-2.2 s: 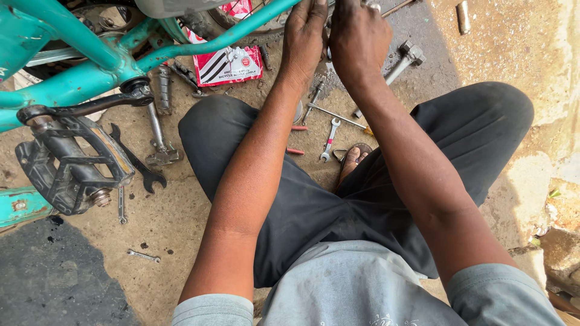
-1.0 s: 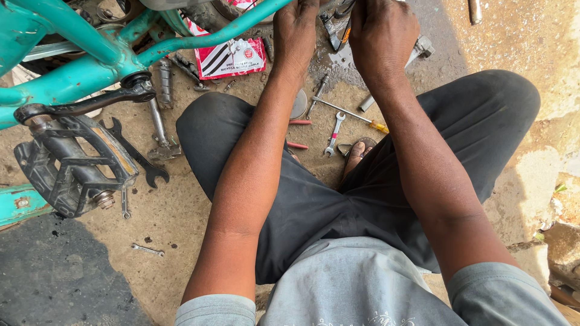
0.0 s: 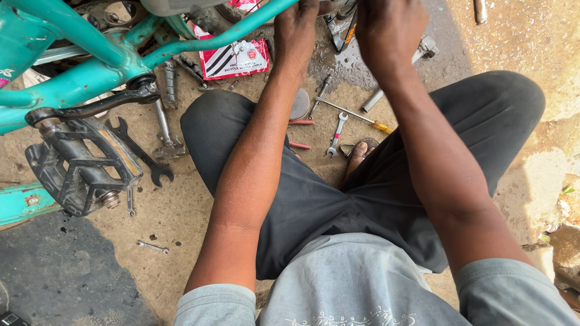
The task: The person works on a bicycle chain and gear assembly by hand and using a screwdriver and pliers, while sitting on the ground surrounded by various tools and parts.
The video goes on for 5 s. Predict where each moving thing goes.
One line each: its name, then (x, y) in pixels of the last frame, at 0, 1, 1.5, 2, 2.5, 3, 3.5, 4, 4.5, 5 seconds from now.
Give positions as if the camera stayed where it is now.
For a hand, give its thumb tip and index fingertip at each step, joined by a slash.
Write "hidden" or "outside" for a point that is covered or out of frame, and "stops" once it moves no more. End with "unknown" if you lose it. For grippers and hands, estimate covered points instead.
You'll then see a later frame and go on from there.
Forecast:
small curved metal bracket: (347, 149) (347, 149) (347, 149) (340, 140) (308, 72) (318, 4) (277, 10) (288, 8) (299, 6) (293, 5)
left hand: outside (298, 8)/(307, 5) (300, 12)/(303, 27) (306, 18)/(311, 27) (312, 11)/(323, 20) (316, 13)/(325, 18) (330, 10)/(335, 1) (325, 15)/(323, 2) (333, 15)/(327, 10) (332, 10)/(327, 8)
right hand: outside (366, 4)/(371, 20) (370, 70)/(383, 61) (347, 150)/(354, 147) (336, 68)/(337, 68) (344, 1)/outside (349, 16)/(339, 18) (350, 32)/(343, 39) outside outside

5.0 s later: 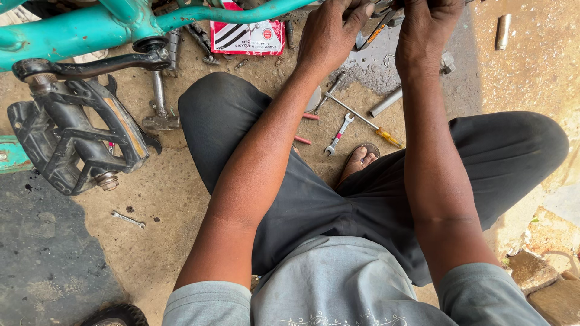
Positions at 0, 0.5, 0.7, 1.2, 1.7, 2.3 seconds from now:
left hand: (371, 8)/(365, 4) outside/(377, 7) outside outside (377, 33)/(379, 21) (354, 36)/(350, 42)
right hand: outside outside outside outside (387, 43)/(387, 39) (358, 56)/(359, 53)

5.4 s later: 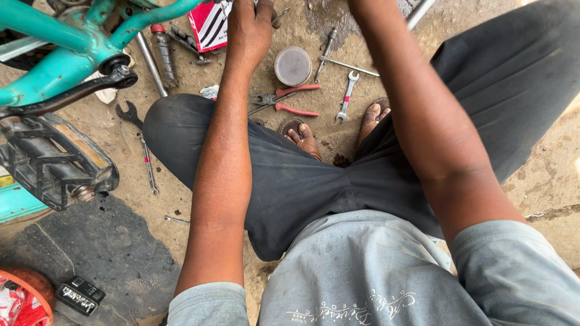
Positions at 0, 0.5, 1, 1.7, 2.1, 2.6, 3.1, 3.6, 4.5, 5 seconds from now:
left hand: outside/(267, 1) outside (299, 28)/(292, 14) outside outside outside outside outside outside outside

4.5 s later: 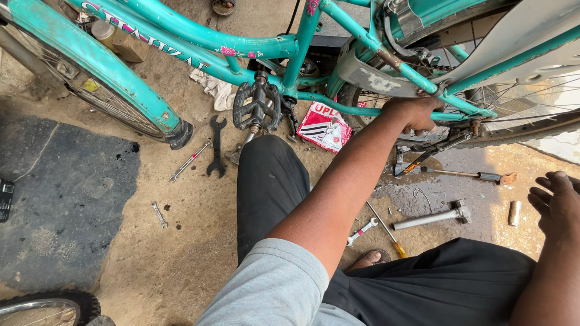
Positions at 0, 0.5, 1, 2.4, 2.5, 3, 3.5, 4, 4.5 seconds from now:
left hand: (430, 130)/(441, 108) (436, 130)/(444, 105) (434, 129)/(445, 106) (425, 137)/(437, 115) (419, 134)/(430, 114) (436, 137)/(430, 122) (462, 192)/(454, 185) outside/(440, 312) (435, 262)/(415, 264)
right hand: (559, 174)/(553, 175) (559, 171)/(555, 173) (556, 174)/(552, 174) (537, 183)/(532, 184) (539, 184)/(533, 186) (537, 188)/(530, 191) (530, 190)/(525, 194) (535, 196)/(530, 199) (547, 209)/(540, 212)

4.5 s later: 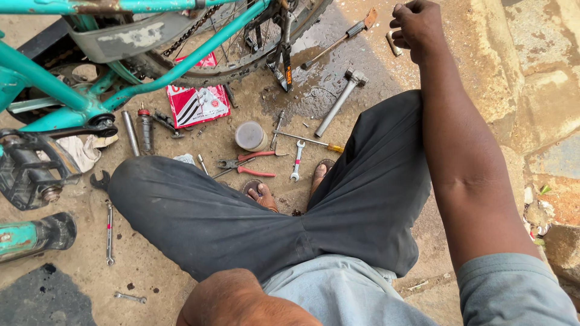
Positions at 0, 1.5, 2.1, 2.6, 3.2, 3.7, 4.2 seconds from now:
red-handled screwdriver: hidden hidden hidden (331, 28) (330, 55) (289, 85) (301, 56)
left hand: (290, 169)/(295, 175) (217, 145)/(264, 196) (272, 70)/(277, 83) (298, 78)/(291, 89) (299, 82)/(286, 79) (294, 73)/(299, 81) (262, 50)/(237, 28)
right hand: (397, 4)/(398, 11) (359, 44)/(364, 37) (347, 55)/(354, 50) (334, 55)/(333, 46) (333, 36)/(337, 36) (305, 70)/(308, 62) (291, 59)/(298, 54)

